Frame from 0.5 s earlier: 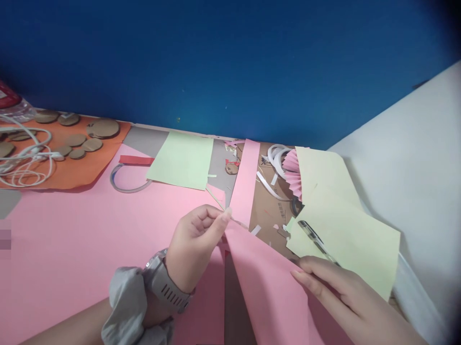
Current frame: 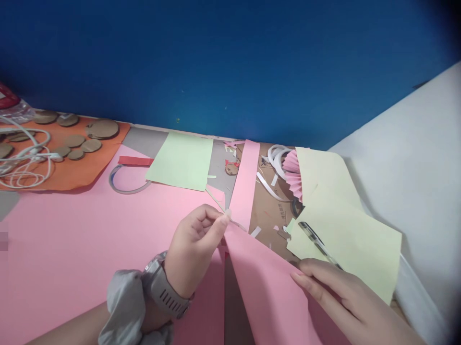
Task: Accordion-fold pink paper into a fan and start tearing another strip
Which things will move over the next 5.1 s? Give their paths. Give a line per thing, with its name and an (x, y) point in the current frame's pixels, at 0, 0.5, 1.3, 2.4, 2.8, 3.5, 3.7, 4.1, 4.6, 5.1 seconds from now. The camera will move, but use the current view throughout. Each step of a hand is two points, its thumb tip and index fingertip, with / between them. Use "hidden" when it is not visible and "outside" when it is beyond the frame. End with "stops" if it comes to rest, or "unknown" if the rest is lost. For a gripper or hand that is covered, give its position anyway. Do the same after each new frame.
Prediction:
left hand: (228, 214)/(223, 229) (234, 215)/(237, 229) (226, 215)/(226, 239) (223, 211)/(231, 228) (224, 213)/(230, 233) (224, 215)/(217, 237) (225, 214)/(221, 233) (223, 212)/(230, 227) (233, 217)/(223, 234) (225, 215)/(223, 229)
right hand: (296, 272)/(301, 292) (298, 274)/(303, 296) (301, 279)/(305, 300) (298, 274)/(303, 293) (298, 272)/(303, 291) (299, 276)/(303, 294) (298, 275)/(306, 296) (298, 273)/(302, 292) stops

